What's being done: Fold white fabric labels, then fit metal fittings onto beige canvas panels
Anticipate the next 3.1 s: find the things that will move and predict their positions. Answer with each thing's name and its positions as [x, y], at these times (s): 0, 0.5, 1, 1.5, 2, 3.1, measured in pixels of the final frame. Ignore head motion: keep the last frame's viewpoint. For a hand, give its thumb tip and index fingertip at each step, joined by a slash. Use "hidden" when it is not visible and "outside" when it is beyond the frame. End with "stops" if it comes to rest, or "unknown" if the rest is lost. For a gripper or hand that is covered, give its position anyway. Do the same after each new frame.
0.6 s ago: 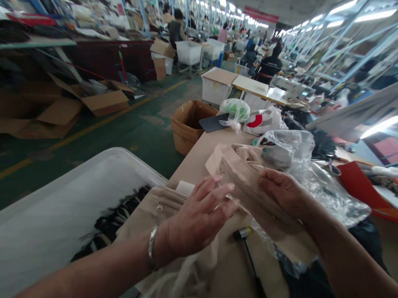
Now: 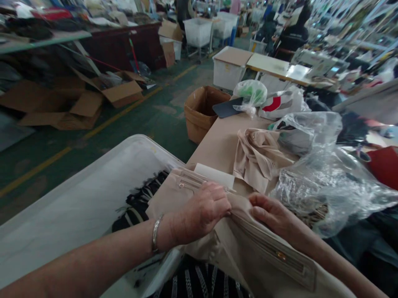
beige zippered canvas panel: [264, 261] [214, 258] [198, 222] [194, 219] stops
beige zippered canvas panel: hidden hidden [263, 148] [263, 148] [259, 148] [206, 277]
left hand: [227, 210]/[225, 215] [194, 216]/[191, 222] [194, 186]/[196, 189] [201, 210]/[210, 208] [201, 210]/[209, 209] [173, 266]/[176, 285]
right hand: [257, 205]/[250, 205] [235, 249]/[228, 243] [225, 203]/[226, 210] [243, 182]/[241, 185] [259, 152]/[261, 152] [231, 278]/[225, 259]

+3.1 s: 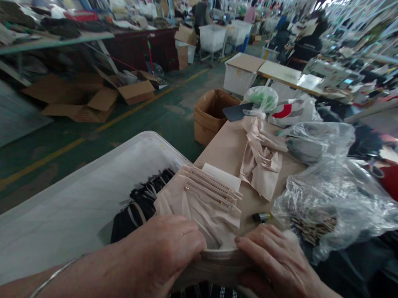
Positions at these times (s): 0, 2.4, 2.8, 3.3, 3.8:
beige zippered canvas panel: [219, 267] [189, 201] stops
beige zippered canvas panel: [261, 134] [266, 132] [233, 188] [242, 224] [247, 246]
left hand: [189, 252]/[191, 269] [207, 207]/[220, 201] [241, 178]/[242, 179] [236, 193]/[238, 190] [249, 223]/[256, 222]
right hand: [244, 269]/[238, 250] [280, 130]/[278, 133] [242, 208]/[236, 203] [290, 223]/[286, 214] [271, 221]/[260, 224]

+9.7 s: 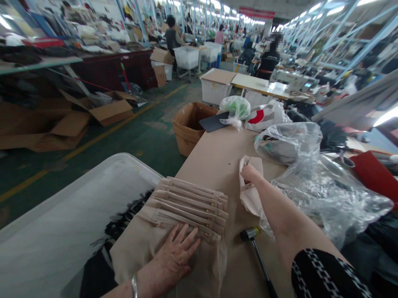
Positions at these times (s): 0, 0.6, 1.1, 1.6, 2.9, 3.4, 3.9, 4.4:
beige zippered canvas panel: [251, 184] [240, 262] outside outside [173, 249] stops
handful of metal fittings with beige tabs: hidden hidden hidden hidden hidden hidden [309, 220] [296, 259]
left hand: [183, 271]/[200, 244] [224, 249]/[233, 230] outside [170, 243]/[165, 245] [309, 236]/[315, 226] unknown
right hand: [235, 169]/[237, 169] [238, 201]/[221, 209] outside [212, 260]/[216, 275] outside outside outside outside

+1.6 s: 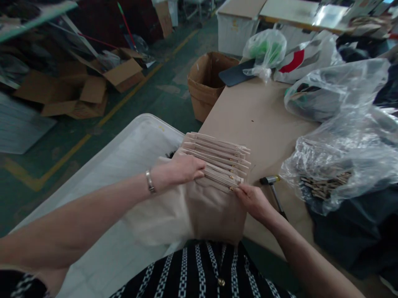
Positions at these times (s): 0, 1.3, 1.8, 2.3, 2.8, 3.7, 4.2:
handful of metal fittings with beige tabs: hidden hidden hidden [331, 170] [312, 193] [226, 177] [229, 154]
left hand: [202, 174]/[198, 175] [326, 182]/[335, 175] unknown
right hand: [235, 189]/[238, 199] [268, 230]/[264, 217] [266, 230]/[264, 223] [264, 230]/[259, 226] [264, 231]/[263, 236] [227, 174]/[228, 172] [238, 142]/[238, 145]

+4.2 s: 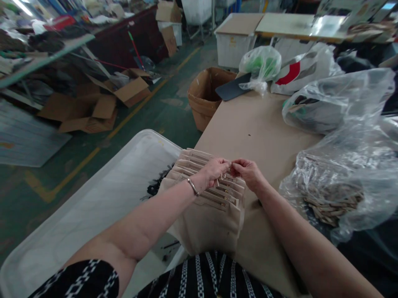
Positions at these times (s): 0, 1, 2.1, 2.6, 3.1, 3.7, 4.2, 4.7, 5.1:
handful of metal fittings with beige tabs: [223, 175] [228, 163] [222, 165] [220, 164] [222, 167] [224, 168] [223, 168] [221, 168] [216, 168]
left hand: [233, 163]/[231, 167] [234, 153]/[232, 156] [229, 150]/[228, 156] [227, 152]/[226, 158] [231, 165]/[228, 166] [230, 167]/[228, 170] [228, 167]/[227, 171] [227, 166]/[226, 169] [226, 160]/[224, 165]
right hand: [232, 162]/[232, 165] [238, 165]/[234, 165] [224, 160]/[223, 162] [240, 156]/[238, 155] [235, 165]/[233, 167] [233, 167]/[232, 171] [236, 171]/[234, 172] [236, 170]/[235, 171] [229, 169]/[228, 169]

